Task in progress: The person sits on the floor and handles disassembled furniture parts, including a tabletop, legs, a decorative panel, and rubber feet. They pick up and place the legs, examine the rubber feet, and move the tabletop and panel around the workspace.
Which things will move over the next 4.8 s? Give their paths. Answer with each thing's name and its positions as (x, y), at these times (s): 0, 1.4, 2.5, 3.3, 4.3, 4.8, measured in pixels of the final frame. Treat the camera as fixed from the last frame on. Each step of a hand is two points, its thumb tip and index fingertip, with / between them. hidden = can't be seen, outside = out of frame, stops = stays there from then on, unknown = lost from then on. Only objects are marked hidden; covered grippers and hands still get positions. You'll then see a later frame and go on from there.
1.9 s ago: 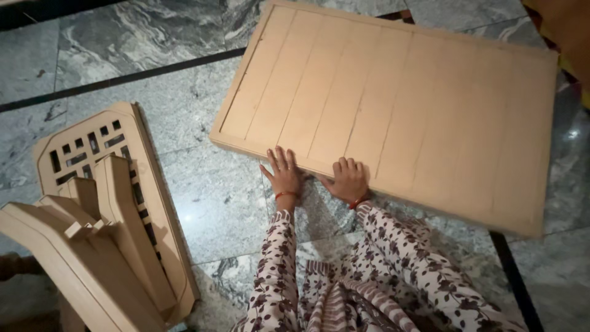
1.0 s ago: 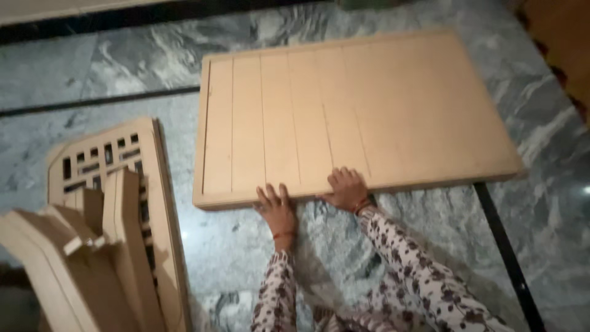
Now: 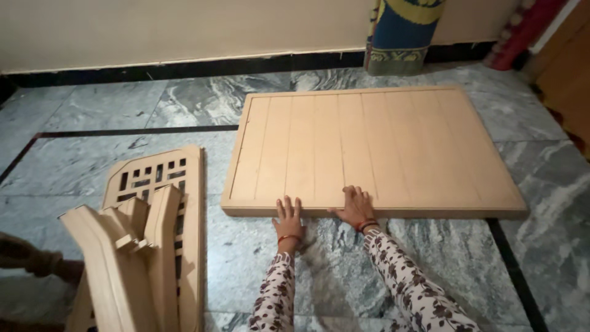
tan rectangular tabletop: (364, 150) (363, 134) stops
tan bent table leg: (134, 263) (147, 238) (182, 220) (307, 201) (319, 205) (317, 210)
tan bent table leg: (106, 272) (119, 260) (149, 215) (355, 203) (349, 208) (347, 209)
left hand: (306, 227)/(298, 198) (142, 285)/(145, 274) (193, 249)/(199, 243) (319, 240)/(299, 237) (333, 241)/(309, 233) (241, 243)/(228, 236)
right hand: (328, 209)/(345, 189) (125, 291)/(154, 264) (195, 263)/(197, 237) (356, 267)/(361, 240) (335, 248)/(359, 237) (262, 260)/(283, 238)

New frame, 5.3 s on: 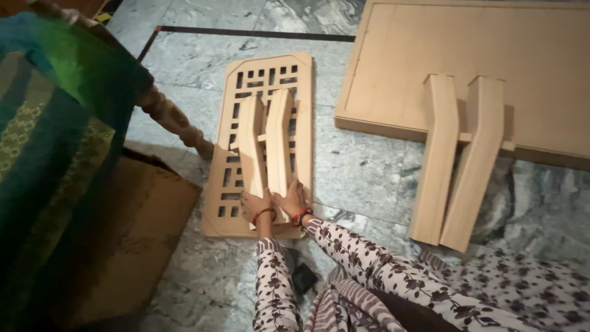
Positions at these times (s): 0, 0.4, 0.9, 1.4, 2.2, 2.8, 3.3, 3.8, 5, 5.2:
tan bent table leg: (251, 157) (252, 151) (282, 120) (456, 121) (492, 141) (495, 154) (491, 160) (487, 158) (504, 163) (507, 170)
tan bent table leg: (277, 150) (279, 147) (323, 118) (527, 130) (545, 154) (549, 167) (538, 173) (534, 173) (548, 171) (548, 183)
left hand: (269, 189)/(242, 191) (268, 186)/(246, 190) (312, 174)/(285, 176) (477, 194)/(439, 178) (527, 198)/(488, 188) (526, 210)/(485, 195) (524, 213)/(485, 198) (521, 212)/(482, 195) (527, 214)/(508, 193) (494, 202)/(473, 182)
right hand: (274, 193)/(296, 174) (272, 194)/(294, 175) (318, 182)/(332, 154) (483, 207)/(529, 178) (529, 214)/(553, 191) (529, 224)/(558, 204) (523, 226)/(554, 208) (521, 226)/(550, 208) (532, 212)/(586, 198) (501, 203)/(544, 187)

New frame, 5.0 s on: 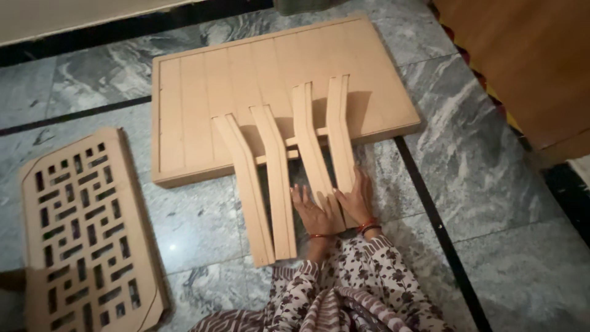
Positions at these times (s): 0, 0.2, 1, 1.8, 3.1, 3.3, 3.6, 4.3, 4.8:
tan bent table leg: (312, 157) (324, 153) stops
tan bent table leg: (342, 149) (356, 148) stops
black square rubber feet: outside outside outside outside outside (86, 327) (133, 250) (223, 206) (219, 212)
left hand: (325, 195)/(303, 187) (298, 198)/(274, 191) (168, 317)/(145, 319) outside outside (101, 331)/(92, 323) (138, 250)/(136, 236) (212, 210)/(212, 209) (207, 219)/(204, 221)
right hand: (335, 189)/(355, 165) (306, 195)/(321, 171) (163, 321)/(157, 302) outside/(163, 329) outside (101, 326)/(108, 308) (154, 231)/(149, 224) (239, 194)/(244, 201) (235, 200)/(244, 206)

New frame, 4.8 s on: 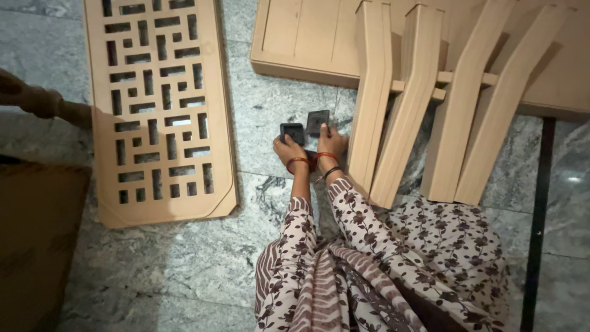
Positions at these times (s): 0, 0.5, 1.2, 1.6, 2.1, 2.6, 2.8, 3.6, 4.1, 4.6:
tan lattice panel: (157, 101) (157, 101) (157, 101) (157, 101) (157, 101) (157, 101) (157, 101) (164, 105) (176, 100) (183, 97)
left hand: (287, 136)/(281, 136) (296, 133)/(276, 132) (290, 148)/(293, 137) (289, 127)/(285, 128) (279, 129)/(282, 134) (283, 134)/(279, 132) (282, 135)/(279, 132) (239, 178)/(224, 166) (240, 198)/(206, 188) (252, 197)/(216, 188)
right hand: (323, 124)/(328, 133) (316, 134)/(327, 139) (323, 151)/(333, 140) (323, 160)/(328, 139) (320, 162)/(326, 142) (318, 164)/(334, 153) (322, 163)/(334, 144) (269, 192)/(268, 166) (236, 196)/(223, 186) (247, 191)/(235, 183)

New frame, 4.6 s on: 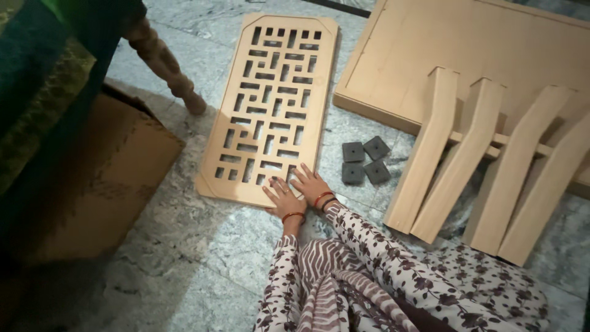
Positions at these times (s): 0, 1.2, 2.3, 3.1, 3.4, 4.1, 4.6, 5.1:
tan lattice panel: (271, 108) (272, 112) (270, 107) (275, 102) (277, 102) (287, 109) stops
tan bent table leg: (429, 148) (429, 148) (429, 148) (429, 148) (429, 148) (441, 133) (429, 132) (439, 133)
tan bent table leg: (467, 159) (467, 159) (467, 159) (467, 159) (467, 159) (471, 146) (469, 145) (490, 140)
left hand: (305, 194)/(279, 177) (298, 194)/(293, 187) (281, 177)/(263, 169) (277, 171)/(262, 160) (274, 168)/(258, 157) (428, 192)/(397, 170) (419, 186)/(398, 167) (451, 201)/(438, 165)
right hand: (301, 190)/(293, 181) (303, 194)/(304, 174) (290, 183)/(293, 154) (292, 176)/(292, 156) (377, 176)/(381, 158) (422, 191)/(462, 185) (420, 193)/(458, 182) (490, 188)/(543, 181)

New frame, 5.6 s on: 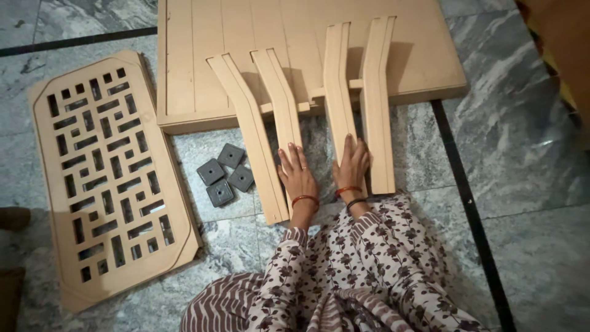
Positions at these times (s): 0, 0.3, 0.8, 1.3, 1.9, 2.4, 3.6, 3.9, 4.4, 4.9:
tan bent table leg: (254, 136) (254, 136) (254, 136) (254, 136) (254, 136) (252, 134) (238, 135) (237, 133) (226, 137) (222, 136)
tan bent table leg: (339, 109) (328, 104) (326, 115) stops
tan bent table leg: (377, 104) (377, 104) (374, 100) (359, 100) (356, 97) (357, 98) (384, 79) (309, 90) (250, 100) (249, 101)
left hand: (303, 167)/(297, 144) (307, 163)/(298, 143) (301, 166)/(296, 143) (300, 166)/(296, 143) (301, 167)/(296, 144) (281, 173)/(246, 161) (269, 175)/(233, 166) (264, 176)/(227, 163) (258, 177)/(221, 167) (254, 181)/(217, 169)
right hand: (334, 161)/(349, 134) (325, 161)/(338, 133) (365, 148)/(398, 123) (352, 151)/(379, 128) (347, 149)/(374, 123) (346, 146)/(377, 121) (364, 132)/(398, 110) (303, 144)/(322, 110) (254, 151)/(263, 119) (251, 152)/(262, 121)

